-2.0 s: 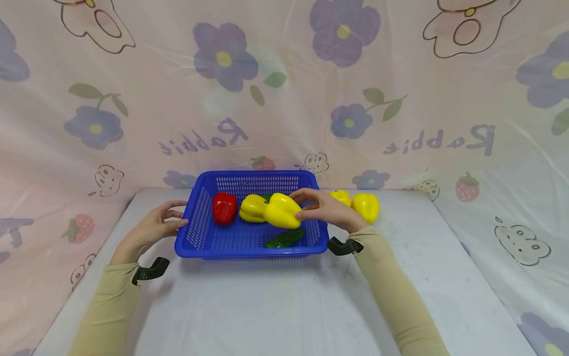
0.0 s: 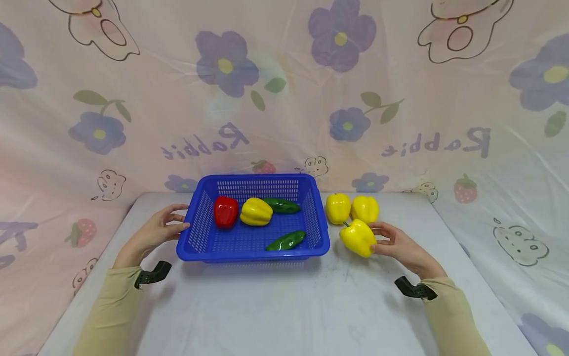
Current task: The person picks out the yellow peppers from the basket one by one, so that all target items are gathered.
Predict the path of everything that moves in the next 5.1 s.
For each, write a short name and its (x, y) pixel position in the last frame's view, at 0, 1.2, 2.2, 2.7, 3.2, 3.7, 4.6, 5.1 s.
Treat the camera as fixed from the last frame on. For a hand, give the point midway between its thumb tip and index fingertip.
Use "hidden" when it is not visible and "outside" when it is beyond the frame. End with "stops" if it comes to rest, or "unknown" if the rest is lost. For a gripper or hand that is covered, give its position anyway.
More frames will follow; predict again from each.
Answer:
yellow bell pepper: (357, 238) (353, 243) (346, 243) stops
right hand: (371, 238) (366, 244) (359, 246) (361, 243) (369, 235) (357, 217) (298, 198) (281, 198)

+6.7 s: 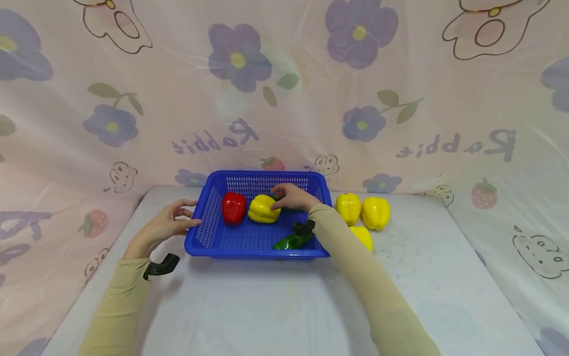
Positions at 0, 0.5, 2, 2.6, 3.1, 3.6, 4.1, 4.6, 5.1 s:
yellow bell pepper: (264, 209) (264, 208) (263, 213) (274, 206) (288, 197) (312, 189) (342, 188) (362, 206) (384, 219)
right hand: (272, 201) (269, 204) (264, 209) (277, 202) (295, 191) (323, 183) (354, 184) (378, 201) (399, 214)

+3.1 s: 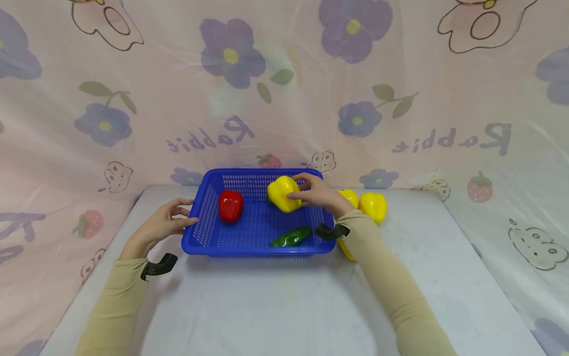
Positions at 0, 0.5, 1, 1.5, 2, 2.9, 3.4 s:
yellow bell pepper: (284, 194) (309, 186) (338, 184) (359, 203) (381, 214) (389, 239) (384, 245)
right hand: (292, 189) (319, 180) (351, 180) (375, 197) (395, 209) (406, 234) (400, 242)

